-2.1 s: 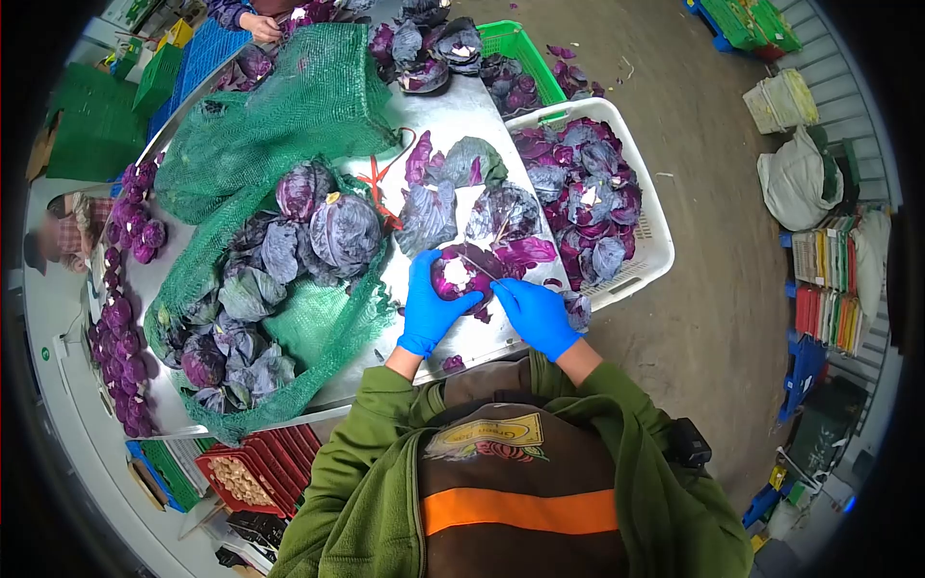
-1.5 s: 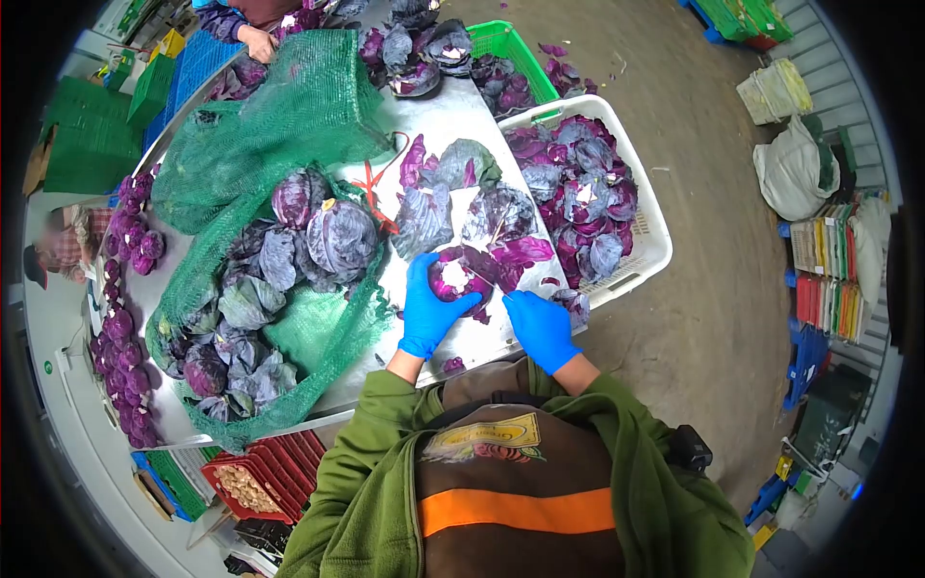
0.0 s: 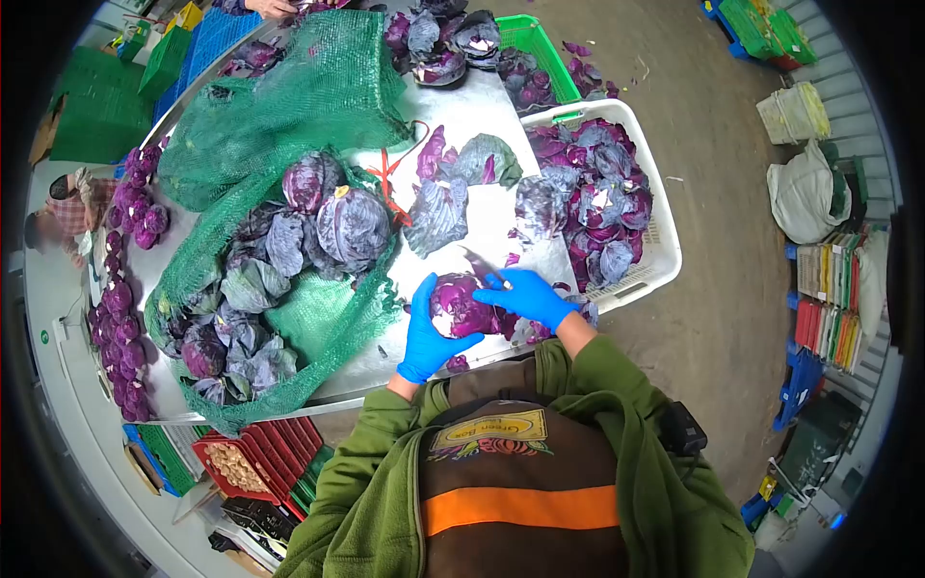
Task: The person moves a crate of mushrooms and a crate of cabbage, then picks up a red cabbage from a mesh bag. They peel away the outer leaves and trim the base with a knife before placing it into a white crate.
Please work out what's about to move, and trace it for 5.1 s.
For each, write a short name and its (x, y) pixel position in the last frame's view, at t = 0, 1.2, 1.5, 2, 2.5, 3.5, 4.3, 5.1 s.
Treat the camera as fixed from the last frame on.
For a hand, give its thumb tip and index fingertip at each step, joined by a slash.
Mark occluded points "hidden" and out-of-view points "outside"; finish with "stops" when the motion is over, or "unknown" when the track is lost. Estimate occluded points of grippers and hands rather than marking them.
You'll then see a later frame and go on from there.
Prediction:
peeled red cabbage: (460, 305) (444, 303) (477, 295) (473, 293) (468, 301) (459, 293) (468, 296) (473, 279)
curved knife: (486, 270) (495, 263) (498, 261) (490, 284) (512, 258) (517, 254) (523, 285) (524, 284)
left hand: (482, 338)/(432, 278) (454, 310)/(431, 282) (491, 334)/(451, 260) (487, 324)/(445, 268) (473, 335)/(445, 270) (470, 315)/(429, 271) (488, 325)/(439, 273) (496, 313)/(441, 257)
right hand: (477, 292)/(488, 285) (493, 270)/(498, 261) (474, 295)/(487, 263) (497, 296)/(499, 274) (507, 286)/(506, 287) (503, 279)/(501, 284) (502, 292)/(503, 283) (503, 280)/(510, 264)

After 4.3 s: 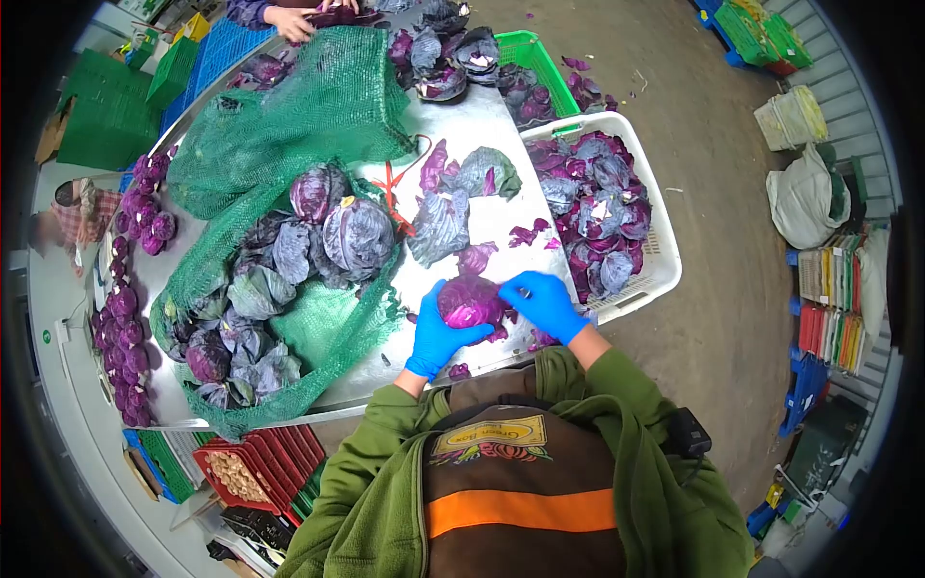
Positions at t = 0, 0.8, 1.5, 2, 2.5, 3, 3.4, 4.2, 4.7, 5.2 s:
peeled red cabbage: (470, 303) (474, 286) (485, 274) (489, 274) (486, 273) (474, 289) (466, 301) (465, 310) (485, 293) (498, 284)
curved knife: (523, 292) (524, 291) (524, 290) (522, 282) (519, 273) (528, 258) (525, 270) (507, 258) (516, 266) (525, 274)
left hand: (489, 331)/(441, 281) (497, 319)/(443, 265) (514, 297)/(462, 244) (514, 302)/(464, 248) (517, 301)/(467, 246) (490, 328)/(446, 268) (487, 327)/(439, 281) (485, 343)/(441, 288) (494, 328)/(456, 273) (515, 306)/(477, 260)
right hand: (502, 299)/(504, 290) (503, 287)/(510, 271) (545, 312)/(544, 308) (506, 279)/(512, 261) (503, 273)/(508, 266) (509, 280)/(512, 269) (504, 276)/(516, 266) (497, 287)/(504, 282) (538, 267)/(537, 248) (536, 291)/(533, 277)

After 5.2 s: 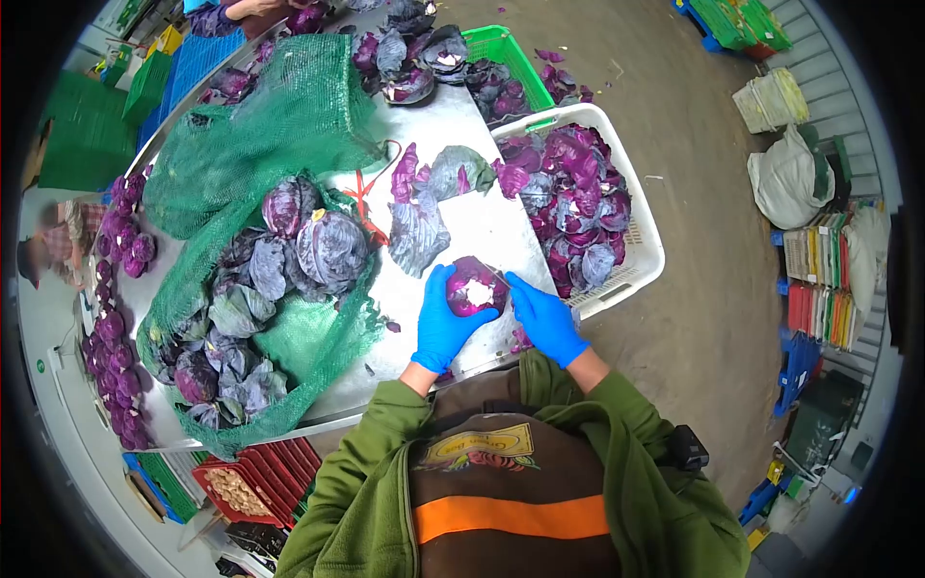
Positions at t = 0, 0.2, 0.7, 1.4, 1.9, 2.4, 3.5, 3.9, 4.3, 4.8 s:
peeled red cabbage: (474, 289) (473, 286) (472, 289) (457, 308) (448, 311) (459, 313) (451, 317) (441, 304) (447, 307) (458, 304)
curved knife: (502, 277) (494, 288) (484, 290) (470, 294) (528, 238) hidden (504, 283) (499, 280) (480, 271) (484, 260)
left hand: (493, 311)/(451, 266) (492, 311)/(450, 266) (492, 316)/(450, 273) (474, 325)/(431, 288) (447, 331)/(425, 286) (466, 339)/(440, 287) (457, 328)/(428, 311) (422, 315)/(427, 295) (459, 324)/(421, 277) (465, 332)/(421, 273)
right hand: (514, 294)/(510, 279) (509, 306)/(508, 282) (499, 285)/(505, 263) (480, 311)/(486, 294) (511, 263)/(508, 259) (495, 235)/(508, 231) (484, 319)/(493, 305) (491, 295)/(501, 275) (477, 295)/(482, 284) (474, 278)/(473, 276)

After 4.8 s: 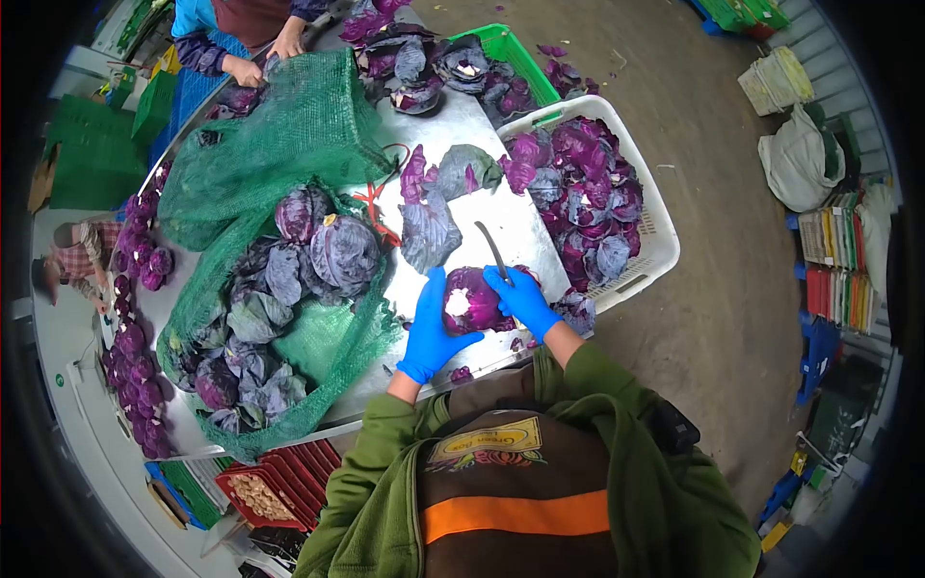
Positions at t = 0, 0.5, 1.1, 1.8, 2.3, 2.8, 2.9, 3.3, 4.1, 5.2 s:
peeled red cabbage: (471, 301) (486, 296) (482, 297) (477, 303) (474, 303) (480, 301) (481, 301) (476, 306) (461, 305) (442, 319)
curved knife: (496, 256) (505, 292) (494, 301) (507, 263) (509, 302) (506, 314) (507, 311) (497, 275) (509, 269) (528, 247)
left hand: (478, 328)/(433, 271) (506, 332)/(460, 270) (504, 327)/(455, 272) (495, 323)/(441, 294) (496, 326)/(453, 282) (501, 324)/(458, 278) (502, 324)/(460, 279) (493, 335)/(451, 286) (465, 326)/(435, 274) (460, 338)/(423, 296)
right hand: (486, 275)/(485, 273) (519, 313)/(520, 290) (503, 315)/(513, 282) (498, 287)/(510, 286) (528, 315)/(529, 305) (532, 334)/(538, 335) (535, 328)/(540, 331) (491, 292)/(504, 278) (495, 294)/(498, 289) (527, 259)/(543, 242)

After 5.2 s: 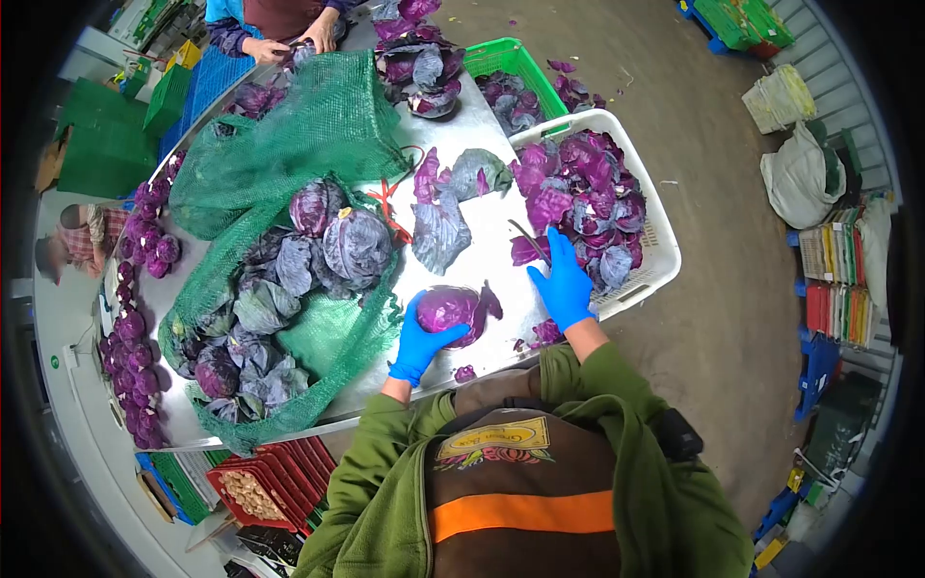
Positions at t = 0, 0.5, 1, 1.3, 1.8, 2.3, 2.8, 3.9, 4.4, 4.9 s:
peeled red cabbage: (449, 315) (456, 305) (444, 309) (470, 314) (472, 328) (461, 320) (474, 304) (434, 346) (341, 395) (195, 451)
curved knife: (536, 247) (505, 296) (541, 240) (474, 263) (532, 244) (505, 284) (518, 278) hidden hidden hidden
left hand: (467, 333)/(431, 293) (477, 323)/(427, 286) (434, 334)/(425, 289) (478, 353)/(458, 276) (475, 370)/(455, 290) (448, 317)/(461, 314) (502, 321)/(454, 276) (440, 342)/(410, 326) (311, 401)/(322, 383) (186, 467)/(187, 447)
right hand: (534, 259)/(550, 243) (488, 311)/(496, 306) (527, 263)/(542, 239) (469, 305)/(478, 273) (500, 278)/(509, 278) (491, 310)/(488, 286) (516, 278)/(518, 277) (459, 268)/(458, 243) (550, 211)/(561, 187) (513, 317)/(520, 311)

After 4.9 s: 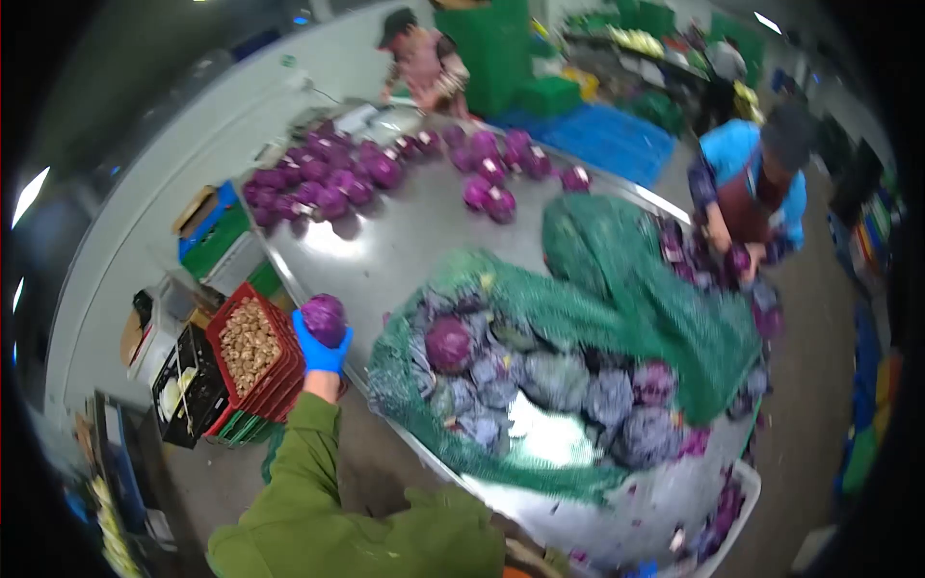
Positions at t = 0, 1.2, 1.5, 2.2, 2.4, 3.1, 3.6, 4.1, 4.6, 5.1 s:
curved knife: hidden (611, 443) (616, 421) (648, 537) (653, 544) (670, 546) (669, 539) (659, 540) (652, 539) (675, 526)
red cabbage with grey outer leaves: (555, 379) (553, 392) (560, 394) (583, 466) (591, 496) (623, 511) (639, 516) (640, 519) (639, 519) (599, 522)
left hand: (297, 313)/(318, 305) (558, 396)/(541, 378) (555, 425)/(539, 378) (607, 474)/(609, 436) (611, 499)/(626, 458) (656, 536)/(655, 490) (666, 552)/(682, 499) (663, 551)/(682, 501) (660, 552)/(680, 504) (643, 522)/(627, 507)
right hand: (647, 556)/(643, 554) (588, 451)/(591, 446) (602, 416)/(600, 413) (632, 536)/(632, 528) (634, 538)/(635, 533) (665, 557)/(669, 550) (663, 556)/(662, 555) (652, 552)/(656, 549) (645, 550)/(646, 547) (670, 532)/(670, 536)

